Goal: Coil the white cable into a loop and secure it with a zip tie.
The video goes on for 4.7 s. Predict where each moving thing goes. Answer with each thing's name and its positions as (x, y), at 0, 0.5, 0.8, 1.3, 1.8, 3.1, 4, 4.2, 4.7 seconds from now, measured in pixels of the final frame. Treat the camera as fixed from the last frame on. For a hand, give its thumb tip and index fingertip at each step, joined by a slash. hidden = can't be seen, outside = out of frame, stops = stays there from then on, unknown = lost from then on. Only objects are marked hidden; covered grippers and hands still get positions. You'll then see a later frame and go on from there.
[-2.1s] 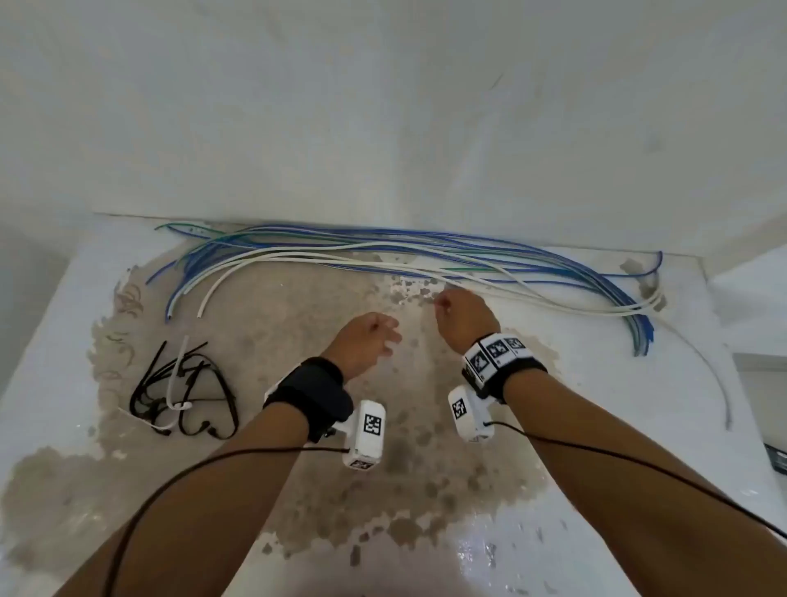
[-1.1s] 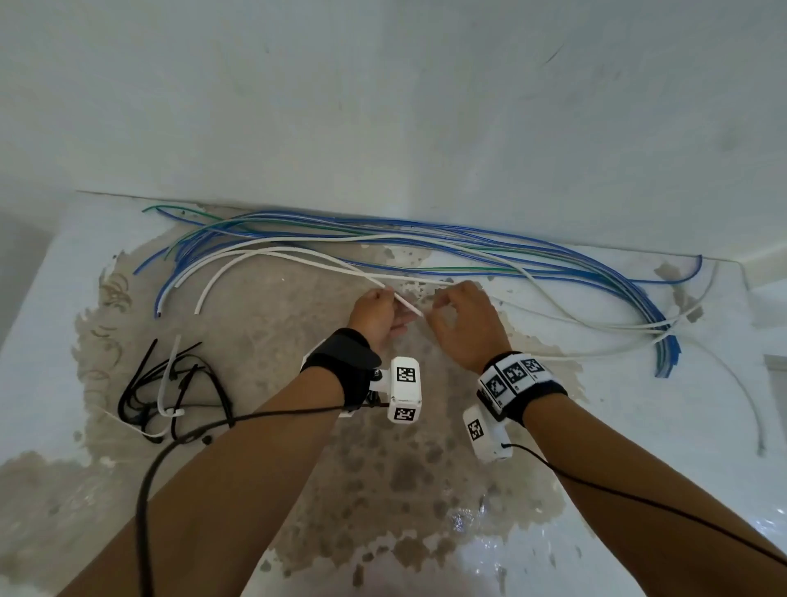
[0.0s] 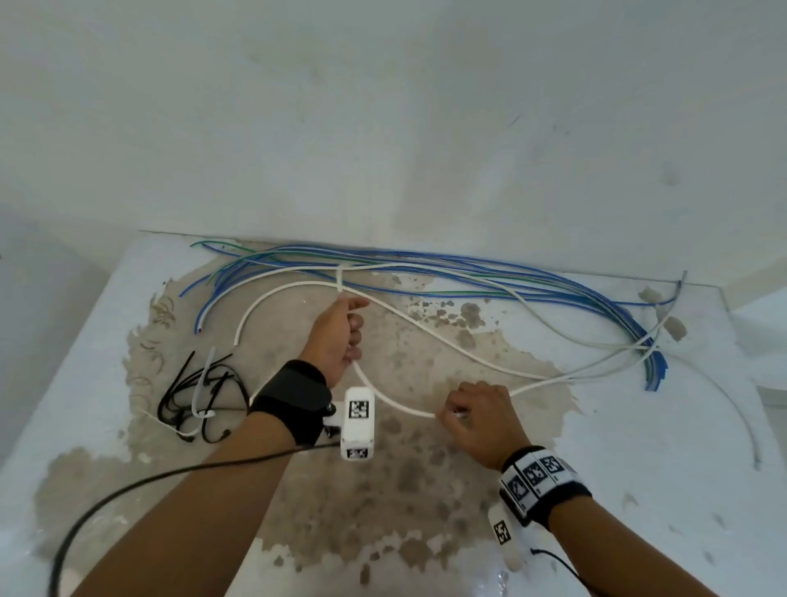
white cable: (453, 416) (435, 410) (428, 462) (414, 429) (367, 507) (354, 451) (397, 434) (431, 437) (470, 428)
left hand: (344, 299)/(368, 307) (412, 392)/(432, 432) (433, 419)/(445, 448) (365, 422)/(366, 428) (341, 409)/(336, 431) (331, 414)/(351, 413) (376, 396)/(399, 405) (412, 394)/(419, 382) (438, 370)/(449, 396)
right hand: (442, 410)/(453, 425) (428, 409)/(426, 432) (438, 428)/(431, 438) (447, 434)/(443, 431) (456, 515)/(444, 504) (447, 424)/(420, 431) (443, 394)/(429, 374) (450, 401)/(434, 394) (463, 389)/(455, 387)

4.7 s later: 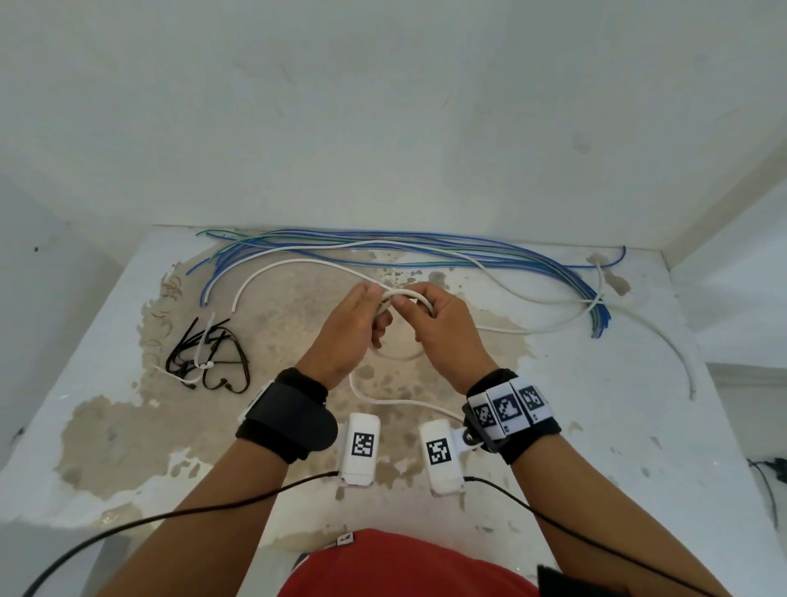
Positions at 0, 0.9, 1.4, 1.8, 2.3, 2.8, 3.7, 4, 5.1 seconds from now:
white cable: (403, 325) (355, 280) (380, 328) (390, 352) (390, 354) (403, 343) (343, 332) (327, 313) (306, 328)
left hand: (380, 284)/(389, 306) (319, 256)/(337, 268) (348, 298)/(363, 304) (385, 306)/(379, 331) (397, 279)/(397, 331) (400, 301)/(404, 329) (328, 288)/(332, 309) (303, 276)/(307, 292) (275, 289)/(274, 306)
right hand: (398, 297)/(394, 299) (395, 335)/(384, 380) (439, 322)/(427, 324) (421, 316)/(402, 312) (411, 330)/(391, 322) (407, 303)/(405, 303) (351, 280)/(350, 282) (344, 296)/(354, 276) (371, 287)/(372, 268)

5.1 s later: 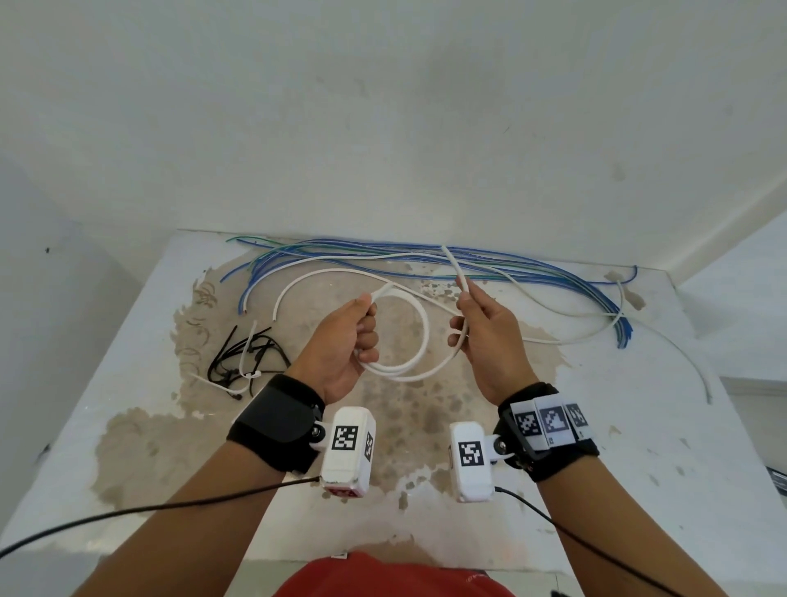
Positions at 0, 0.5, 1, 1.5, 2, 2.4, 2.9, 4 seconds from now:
white cable: (398, 335) (422, 353) (414, 358) (417, 360) (450, 368) (487, 342) (508, 341) (511, 337)
left hand: (369, 296)/(374, 312) (410, 308)/(409, 325) (412, 300)/(407, 328) (404, 312)/(416, 331) (439, 322)/(453, 341) (475, 295)/(489, 317) (489, 289)/(505, 314) (483, 303)/(500, 313)
right hand: (463, 295)/(457, 278) (456, 302)/(445, 290) (446, 309)/(423, 311) (437, 313)/(419, 315) (468, 312)/(449, 322) (505, 293)/(486, 299) (525, 290)/(502, 298) (540, 282)/(507, 289)

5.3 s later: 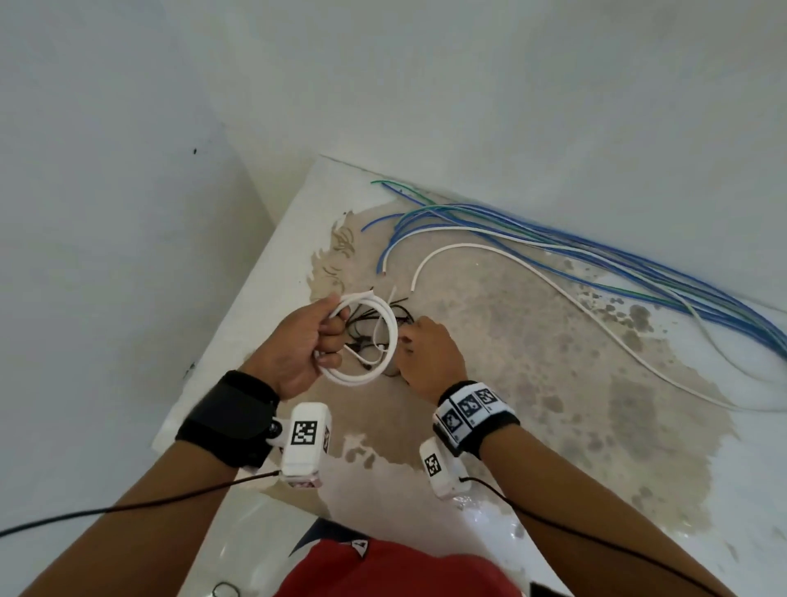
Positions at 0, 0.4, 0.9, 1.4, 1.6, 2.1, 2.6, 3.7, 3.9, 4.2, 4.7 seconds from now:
white cable: (359, 340) (345, 337) (461, 348) (693, 413) (732, 435) (746, 452) (765, 436) (776, 448) (775, 448) (779, 444) (770, 440)
white zip tie: (378, 320) (387, 307) (550, 295) (765, 402) (768, 411) (773, 431) outside outside outside outside outside
left hand: (334, 294)/(343, 316) (323, 293)/(333, 314) (453, 300)/(462, 325) (678, 357)/(692, 389) (719, 372)/(733, 406) (734, 390)/(744, 418) (754, 370)/(768, 397) outside outside outside (786, 391)/outside
right hand: (397, 341)/(396, 352) (383, 326)/(389, 342) (555, 315)/(546, 313) (733, 418)/(746, 423) (752, 420)/(763, 417) (771, 432)/(775, 428) outside outside outside outside outside

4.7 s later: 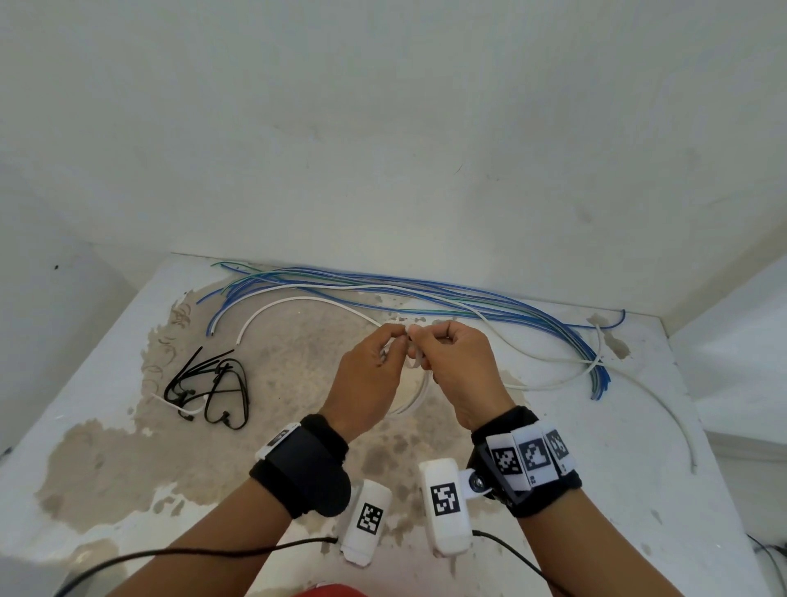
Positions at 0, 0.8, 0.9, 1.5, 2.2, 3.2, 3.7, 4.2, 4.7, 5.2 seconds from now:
white cable: (405, 375) (406, 391) (398, 383) (393, 378) (393, 385) (398, 400) (397, 396) (398, 388) (395, 370) (395, 367)
white zip tie: (411, 337) (413, 324) (394, 312) (384, 310) (388, 318) (406, 321) (407, 312) (409, 309) (392, 303) (398, 303)
left hand: (401, 335)/(416, 337) (395, 339)/(413, 350) (383, 331)/(401, 338) (379, 327)/(397, 328) (383, 332)/(399, 340) (392, 342)/(389, 357) (407, 329)/(398, 351) (410, 326)/(404, 345) (377, 311)/(394, 342) (367, 312)/(393, 341)
right hand: (415, 320)/(416, 339) (417, 288)/(414, 306) (413, 294)/(403, 322) (412, 333)/(400, 342) (419, 316)/(392, 342) (403, 314)/(405, 324) (403, 311)/(403, 320) (406, 297)/(405, 307) (421, 330)/(406, 345) (429, 329)/(412, 343)

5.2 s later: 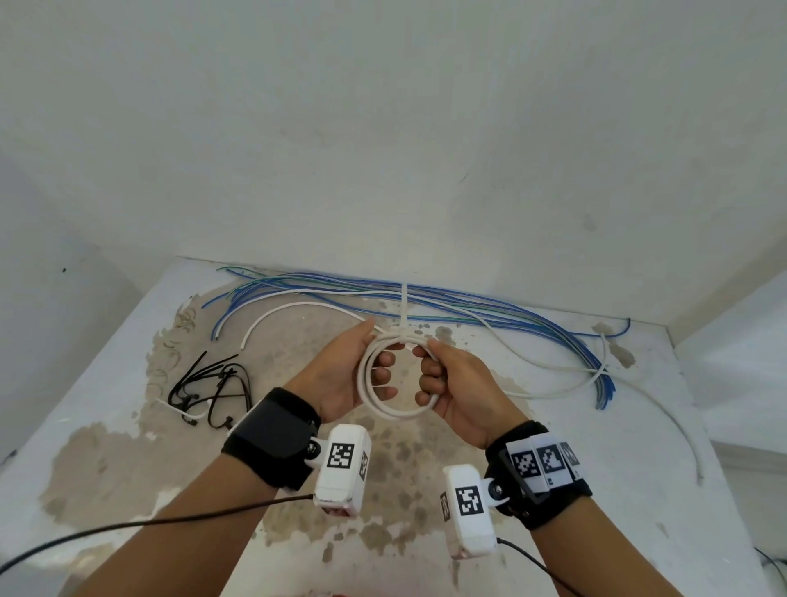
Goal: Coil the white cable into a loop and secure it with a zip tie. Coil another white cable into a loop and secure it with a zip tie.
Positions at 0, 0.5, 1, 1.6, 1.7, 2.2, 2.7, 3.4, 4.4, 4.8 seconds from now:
white cable: (400, 375) (397, 376) (400, 373) (391, 385) (387, 390) (350, 410) (312, 400) (414, 375) (602, 473) (627, 486)
white zip tie: (403, 311) (401, 312) (403, 311) (392, 318) (386, 323) (359, 326) (327, 322) (420, 321) (591, 424) (628, 439)
left hand: (372, 320)/(398, 349) (365, 331)/(366, 359) (366, 319)/(374, 359) (386, 321)/(403, 332) (382, 328)/(398, 337) (354, 341)/(367, 356) (319, 338)/(329, 348) (384, 354)/(403, 365) (409, 463)/(399, 421) (427, 458)/(414, 423)
right hand: (434, 338)/(416, 351) (422, 339)/(403, 351) (426, 336)/(409, 330) (418, 342)/(397, 336) (411, 346)/(391, 341) (356, 322)/(346, 338) (347, 324)/(328, 334) (439, 396)/(427, 388) (611, 508)/(600, 496) (627, 519)/(615, 506)

